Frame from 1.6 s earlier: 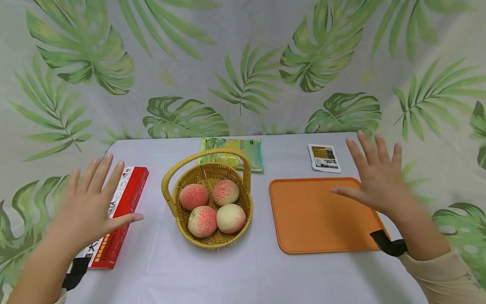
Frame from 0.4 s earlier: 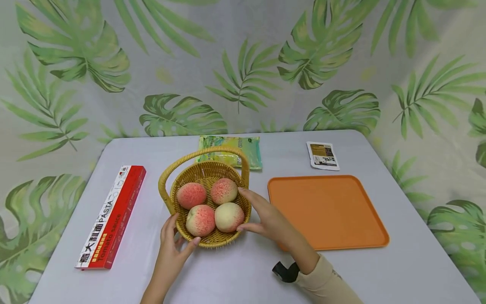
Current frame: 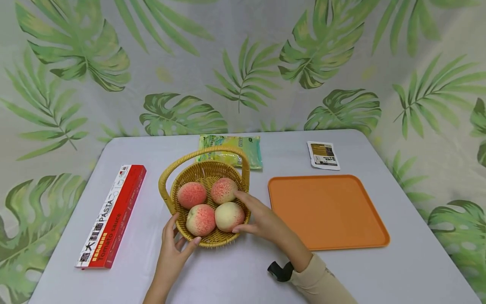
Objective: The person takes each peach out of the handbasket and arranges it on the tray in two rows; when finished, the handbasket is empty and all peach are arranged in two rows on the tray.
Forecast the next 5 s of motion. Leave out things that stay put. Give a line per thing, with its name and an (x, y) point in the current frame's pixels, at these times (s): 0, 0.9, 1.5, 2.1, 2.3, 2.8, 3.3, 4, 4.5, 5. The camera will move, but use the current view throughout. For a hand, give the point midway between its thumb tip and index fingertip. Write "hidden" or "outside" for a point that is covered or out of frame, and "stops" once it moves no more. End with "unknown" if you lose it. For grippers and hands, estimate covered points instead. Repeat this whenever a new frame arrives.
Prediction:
pale yellow peach: (229, 217) (229, 217) (229, 218) (228, 218) (229, 218) (229, 216) (255, 203) (297, 188) (292, 189) (290, 189)
right hand: (238, 211) (231, 213) (228, 216) (227, 217) (228, 216) (229, 214) (258, 200) (300, 182) (293, 184) (292, 184)

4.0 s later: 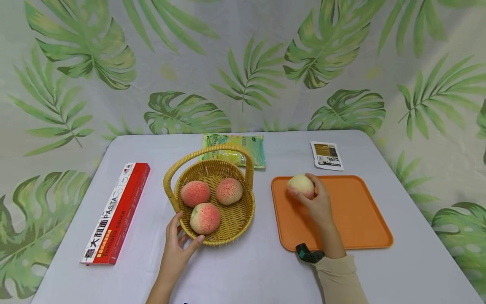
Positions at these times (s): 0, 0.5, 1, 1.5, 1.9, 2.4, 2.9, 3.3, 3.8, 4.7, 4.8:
pale yellow peach: (301, 187) (295, 188) (293, 189) (289, 191) (289, 185) (287, 187) (297, 189) (298, 189) (301, 192) (298, 188) (298, 188)
right hand: (303, 182) (296, 183) (295, 184) (299, 183) (296, 185) (293, 186) (300, 184) stops

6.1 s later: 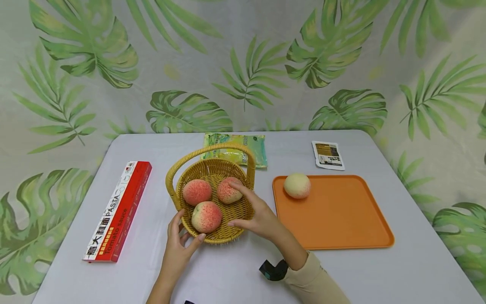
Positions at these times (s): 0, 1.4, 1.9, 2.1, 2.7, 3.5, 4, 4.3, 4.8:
pink and cream peach: (207, 217) (207, 217) (207, 217) (206, 217) (206, 219) (223, 205) (304, 183) (332, 181) (334, 185)
right hand: (233, 203) (214, 214) (210, 217) (208, 217) (208, 219) (228, 206) (307, 182) (335, 176) (337, 181)

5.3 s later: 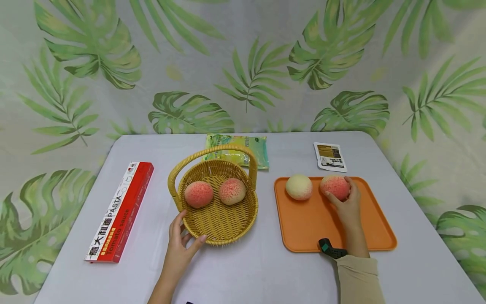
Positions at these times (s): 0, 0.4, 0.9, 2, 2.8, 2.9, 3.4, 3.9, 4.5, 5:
right hand: (338, 183) (340, 183) (344, 183) (252, 192) (238, 193) (238, 192) (236, 192) (234, 190) stops

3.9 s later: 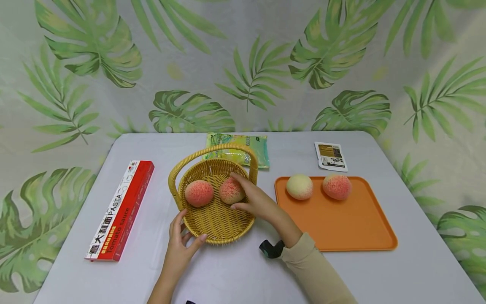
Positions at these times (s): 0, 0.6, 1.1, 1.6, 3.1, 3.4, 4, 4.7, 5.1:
speckled pink peach: (232, 191) (232, 192) (230, 193) (229, 196) (244, 198) (279, 200) (304, 219) (304, 219) (304, 224)
right hand: (234, 189) (232, 190) (233, 189) (228, 193) (247, 198) (282, 202) (308, 216) (307, 214) (307, 219)

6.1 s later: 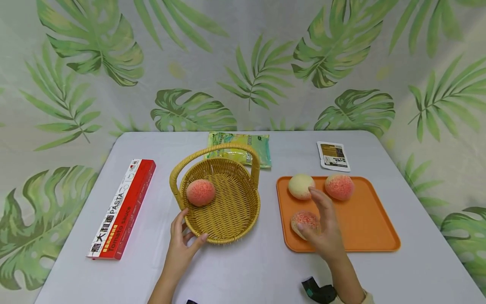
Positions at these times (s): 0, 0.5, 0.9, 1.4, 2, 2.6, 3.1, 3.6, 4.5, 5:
rosy red peach: (200, 193) (200, 193) (200, 193) (200, 193) (200, 193) (200, 193) (200, 193) (201, 194) (204, 196) (219, 194)
right hand: (305, 206) (239, 198) (222, 193) (217, 190) unknown

